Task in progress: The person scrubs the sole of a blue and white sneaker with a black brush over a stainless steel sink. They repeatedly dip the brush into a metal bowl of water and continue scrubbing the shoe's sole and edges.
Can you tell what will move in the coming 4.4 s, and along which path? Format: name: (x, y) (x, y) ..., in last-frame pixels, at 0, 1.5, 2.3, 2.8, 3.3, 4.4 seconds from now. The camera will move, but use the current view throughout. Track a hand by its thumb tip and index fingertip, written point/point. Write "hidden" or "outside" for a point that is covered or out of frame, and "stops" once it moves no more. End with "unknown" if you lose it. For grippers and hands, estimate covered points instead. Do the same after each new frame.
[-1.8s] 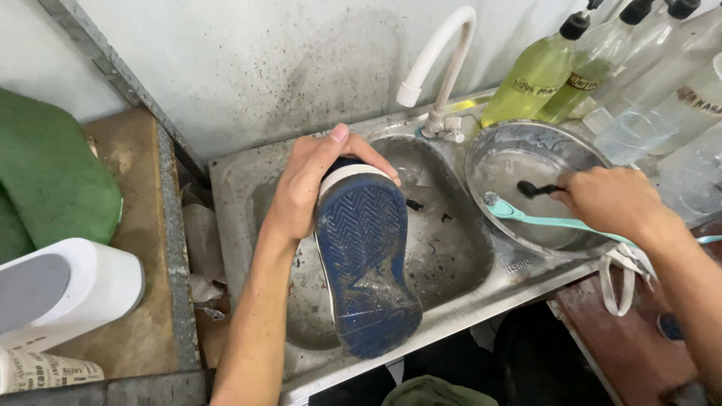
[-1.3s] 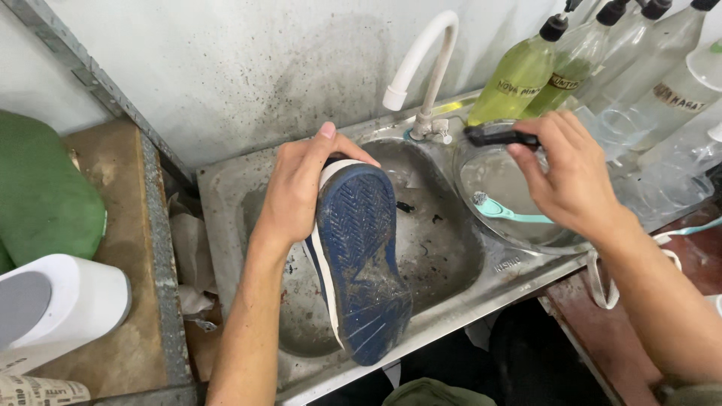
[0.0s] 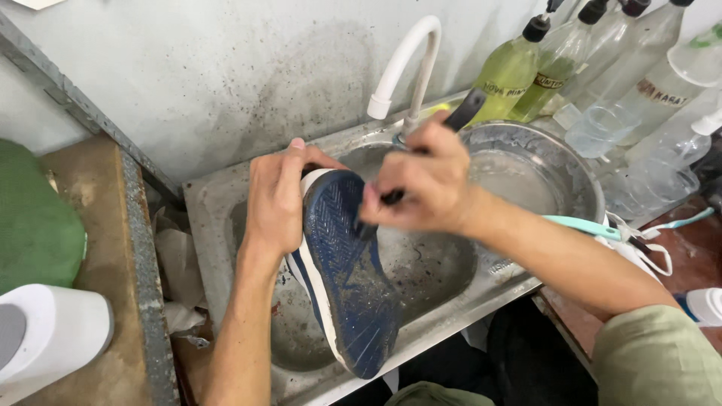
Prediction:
black brush: (415, 167) (404, 165) (401, 182) (405, 174) (410, 145) (413, 118)
right hand: (367, 182)/(386, 188) (361, 184)/(389, 194) (351, 210)/(382, 218) (358, 202)/(388, 208) (362, 162)/(391, 175) (372, 123)/(393, 138)

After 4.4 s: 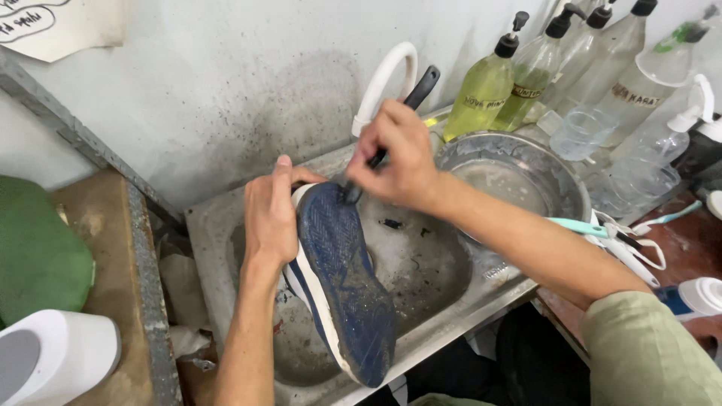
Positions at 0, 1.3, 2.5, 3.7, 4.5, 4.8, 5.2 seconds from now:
black brush: (390, 135) (539, 172) (522, 181) (480, 173) (454, 217) stops
left hand: (277, 160)/(329, 187) (299, 172)/(359, 210) (306, 175)/(362, 211) (310, 168)/(364, 204) stops
right hand: (353, 142)/(374, 155) (533, 179)/(518, 173) (522, 184)/(509, 179) (474, 187)/(451, 171) (454, 232)/(431, 237) stops

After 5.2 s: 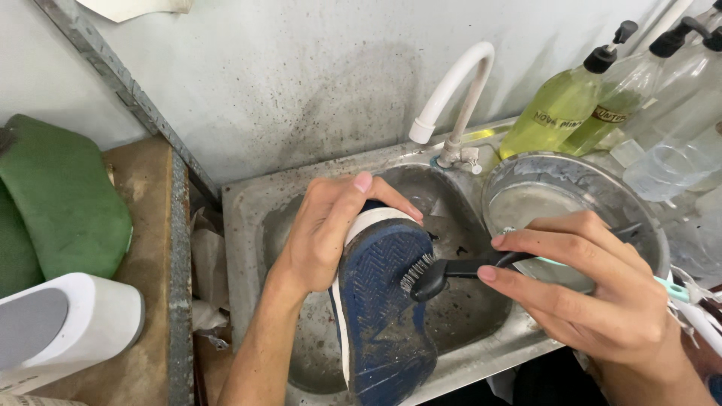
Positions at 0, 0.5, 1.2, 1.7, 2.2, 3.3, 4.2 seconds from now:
black brush: (522, 257) (525, 254) (546, 216) (518, 133) (476, 189) (475, 188) (525, 148)
left hand: (366, 175)/(417, 223) (366, 174)/(417, 222) (364, 170)/(415, 217) (350, 163)/(402, 205) (350, 162)/(395, 199) (345, 167)/(393, 201) (341, 169)/(392, 201)
right hand: (518, 280)/(485, 273) (517, 271)/(489, 269) (483, 272)/(487, 195) (458, 134)/(479, 123) (414, 196)/(428, 201) (418, 192)/(434, 210) (461, 143)/(481, 174)

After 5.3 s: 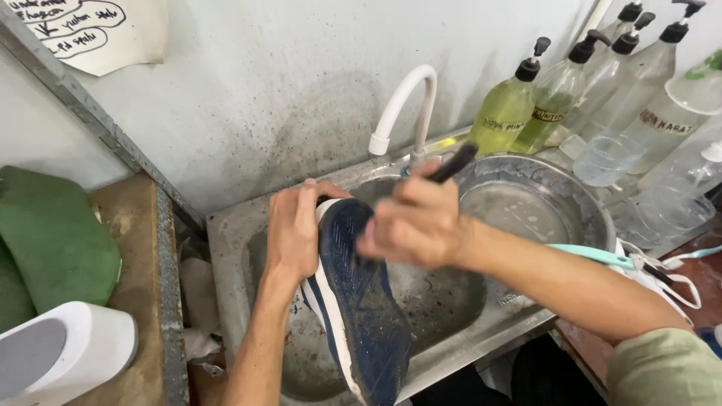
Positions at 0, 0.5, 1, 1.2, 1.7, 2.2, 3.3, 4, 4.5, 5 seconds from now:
black brush: (412, 200) (436, 157) (418, 196) (455, 137) (520, 198) (468, 205) (428, 223) (433, 172) (447, 207) (425, 196)
right hand: (372, 221)/(392, 240) (390, 160)/(410, 184) (373, 215)/(393, 227) (409, 143)/(430, 156) (500, 202)/(494, 200) (405, 256)/(403, 228) (374, 266)/(365, 248) (377, 225)/(380, 205) (380, 237)/(383, 240) (369, 244)/(369, 223)

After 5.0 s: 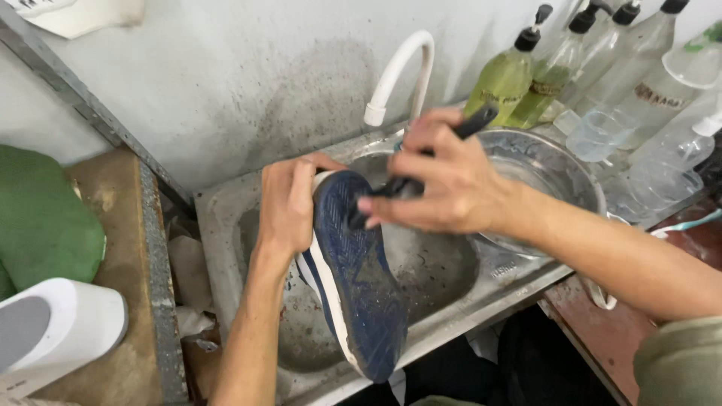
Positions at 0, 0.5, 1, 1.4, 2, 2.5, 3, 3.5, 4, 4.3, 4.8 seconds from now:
black brush: (421, 168) (414, 180) (400, 173) (390, 146) (460, 159) (535, 161) (435, 122) (398, 190) (402, 155) (402, 147) (399, 213)
left hand: (312, 160)/(350, 179) (308, 158)/(345, 178) (310, 160)/(346, 177) (304, 148)/(345, 171) (296, 151)/(349, 176) (302, 157)/(354, 178) (310, 161)/(348, 176) (297, 156)/(338, 177) (302, 155)/(340, 174) (301, 154)/(338, 175) (295, 151)/(340, 175)
right hand: (363, 218)/(364, 196) (358, 239)/(353, 214) (355, 233)/(350, 213) (338, 221)/(347, 200) (419, 215)/(410, 187) (517, 173)/(508, 170) (384, 159)/(379, 155) (361, 223)/(348, 223) (352, 196)/(349, 185) (351, 181)/(346, 175) (365, 244)/(353, 243)

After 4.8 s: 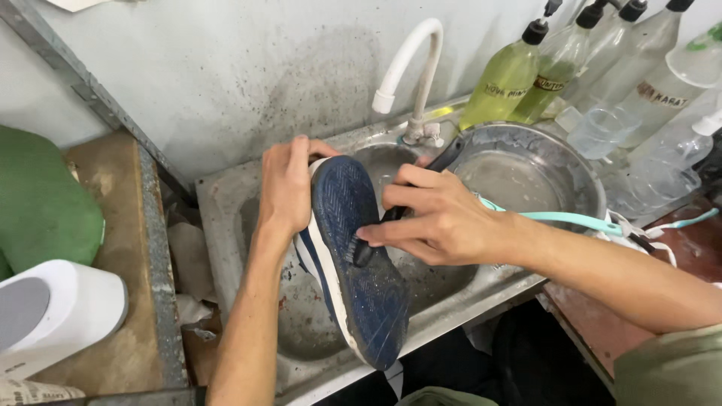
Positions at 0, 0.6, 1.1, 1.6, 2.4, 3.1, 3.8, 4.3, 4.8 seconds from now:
blue and white sneaker: (353, 262) (356, 262) (354, 260) (354, 262) (345, 248) (347, 250) stops
black brush: (406, 201) (425, 142) (431, 201) (419, 188) (522, 174) (490, 125) (418, 139) (417, 149) (417, 197)
left hand: (300, 138)/(345, 164) (298, 137)/(345, 162) (295, 141)/(340, 163) (298, 139)/(343, 161) (298, 132)/(353, 168) (301, 120)/(353, 160) (304, 124)/(353, 160) (307, 126)/(351, 161) (311, 124)/(355, 158)
right hand: (372, 233)/(359, 231) (379, 171)/(378, 172) (393, 230)/(390, 230) (381, 224)/(381, 224) (516, 178)/(508, 170) (448, 146)/(440, 134) (366, 167)/(362, 159) (357, 173)/(365, 174) (381, 225)/(371, 224)

